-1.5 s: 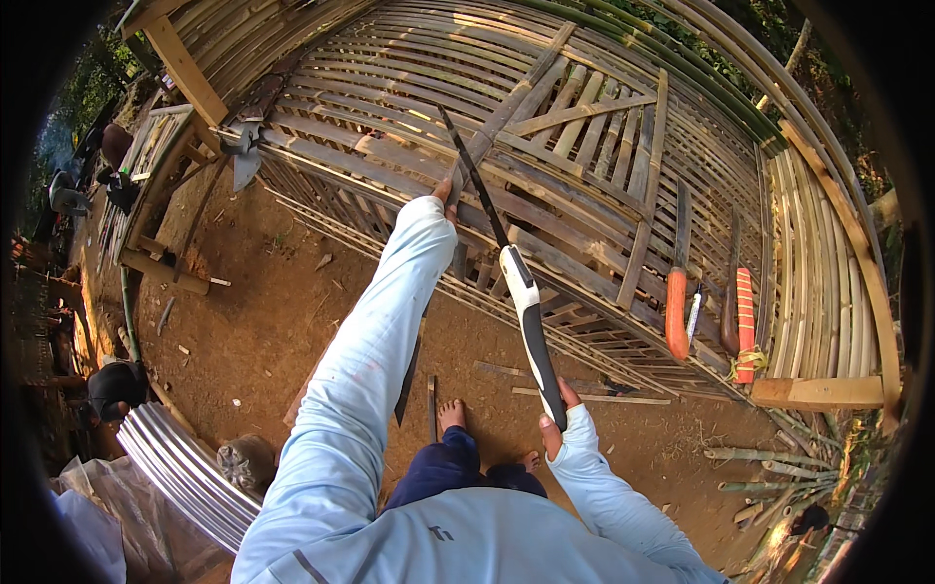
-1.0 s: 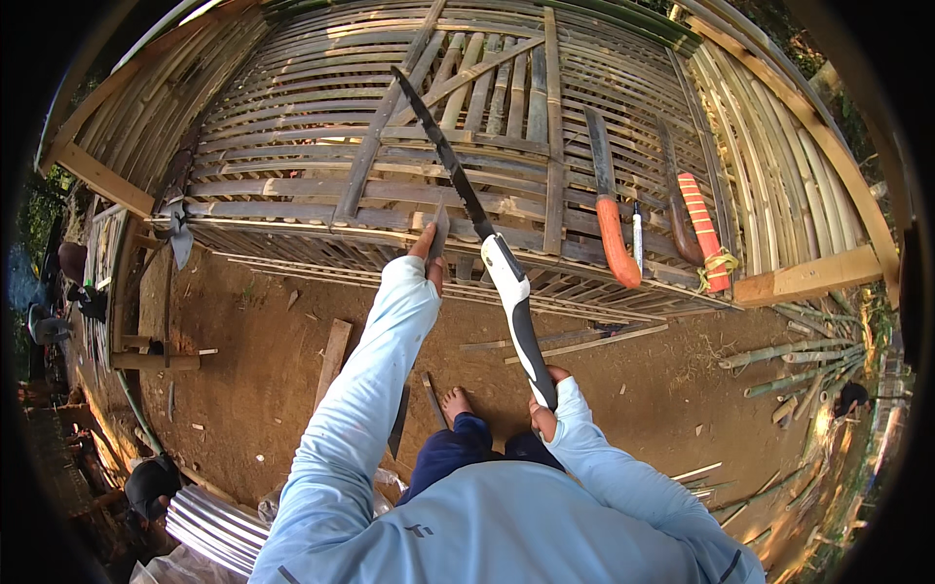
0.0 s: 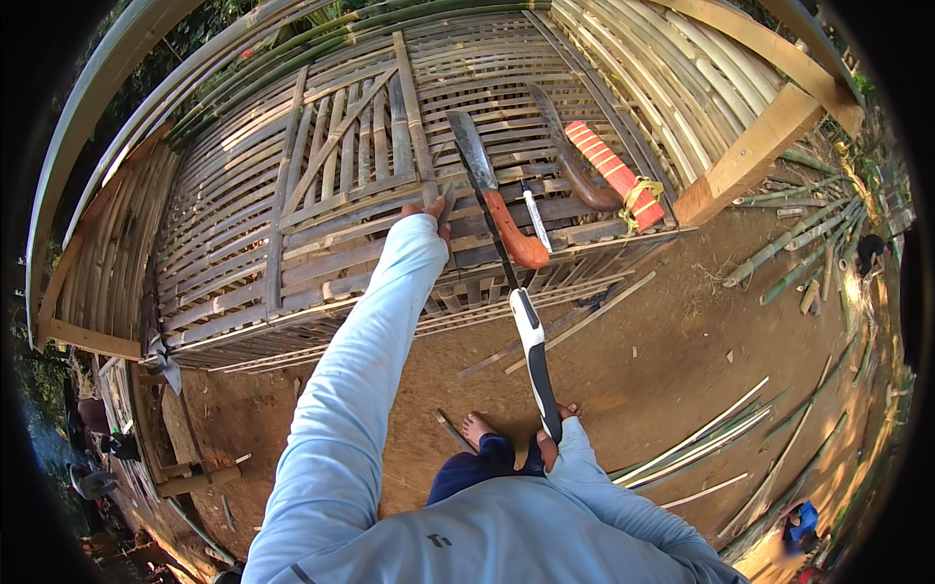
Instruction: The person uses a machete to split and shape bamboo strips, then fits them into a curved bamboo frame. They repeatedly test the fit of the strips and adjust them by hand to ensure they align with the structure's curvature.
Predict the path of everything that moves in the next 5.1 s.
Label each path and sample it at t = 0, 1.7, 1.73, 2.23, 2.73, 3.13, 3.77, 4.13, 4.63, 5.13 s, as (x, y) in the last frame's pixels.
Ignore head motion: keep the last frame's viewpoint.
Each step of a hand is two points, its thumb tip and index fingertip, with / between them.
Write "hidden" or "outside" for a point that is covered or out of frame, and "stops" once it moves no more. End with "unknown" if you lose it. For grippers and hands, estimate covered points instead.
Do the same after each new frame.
hand saw with black and white handle: (520, 298) (501, 283) (501, 282) (493, 282) (483, 286) (479, 288) (480, 289) (456, 295) (452, 301) (445, 291)
flat bamboo strip with pointed end: (446, 213) (446, 188) (446, 187) (391, 364) (431, 203) (432, 201) (398, 352) (418, 320) (405, 311) (399, 308)
left hand: (442, 207)/(425, 213) (448, 193)/(438, 193) (448, 193)/(438, 194) (424, 209)/(410, 218) (428, 220)/(418, 212) (427, 217)/(423, 200) (429, 211)/(424, 192) (440, 199)/(437, 199) (430, 194)/(428, 195) (428, 193)/(421, 192)
right hand: (545, 437)/(551, 408) (522, 413)/(532, 374) (523, 413)/(533, 373) (528, 417)/(540, 375) (517, 420)/(529, 379) (519, 417)/(529, 373) (498, 426)/(509, 386) (462, 431)/(478, 393) (471, 414)/(485, 375) (467, 406)/(483, 368)

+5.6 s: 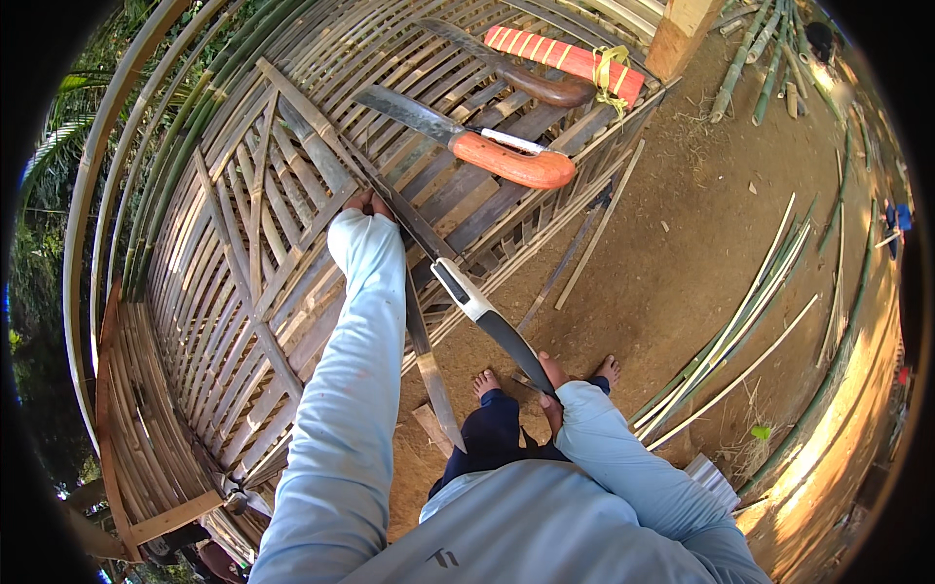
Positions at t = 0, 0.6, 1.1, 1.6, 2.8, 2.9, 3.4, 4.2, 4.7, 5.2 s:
hand saw with black and white handle: (447, 274) (429, 254) (442, 270) (431, 253) (435, 262) (419, 236) (414, 234) (410, 227) (427, 246) (424, 235)
right hand: (541, 386)/(533, 341) (538, 377)/(524, 334) (534, 388)/(530, 341) (529, 374)/(523, 324) (529, 386)/(527, 344) (515, 361)/(511, 315) (521, 367)/(513, 314) (511, 356)/(507, 310) (520, 373)/(519, 325) (515, 360)/(511, 319)

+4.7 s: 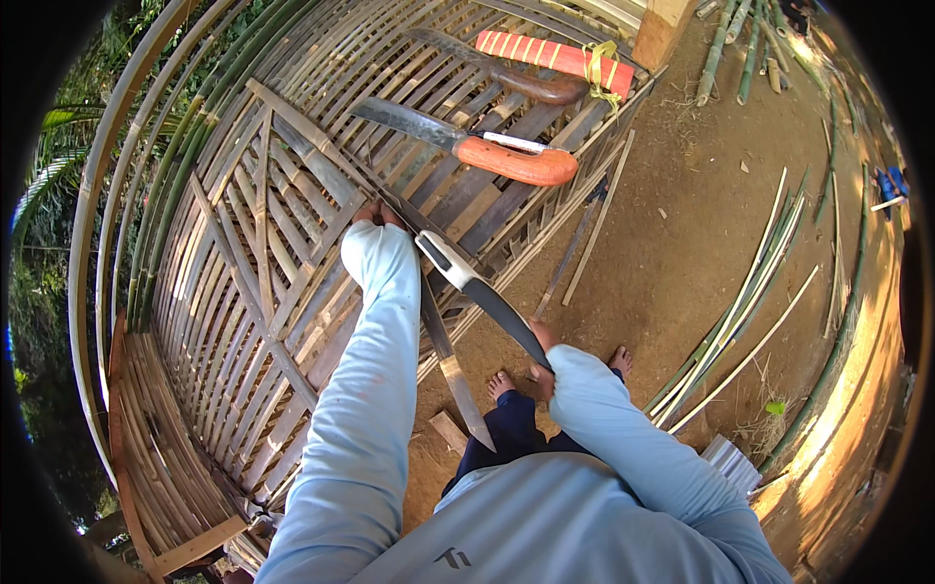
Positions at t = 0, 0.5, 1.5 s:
hand saw with black and white handle: (438, 253) (433, 242) (471, 273)
left hand: (383, 204)/(379, 208) (387, 209)/(379, 200) (428, 269)/(388, 222)
right hand: (541, 369)/(536, 322) (533, 358)/(525, 317) (562, 373)/(551, 328)

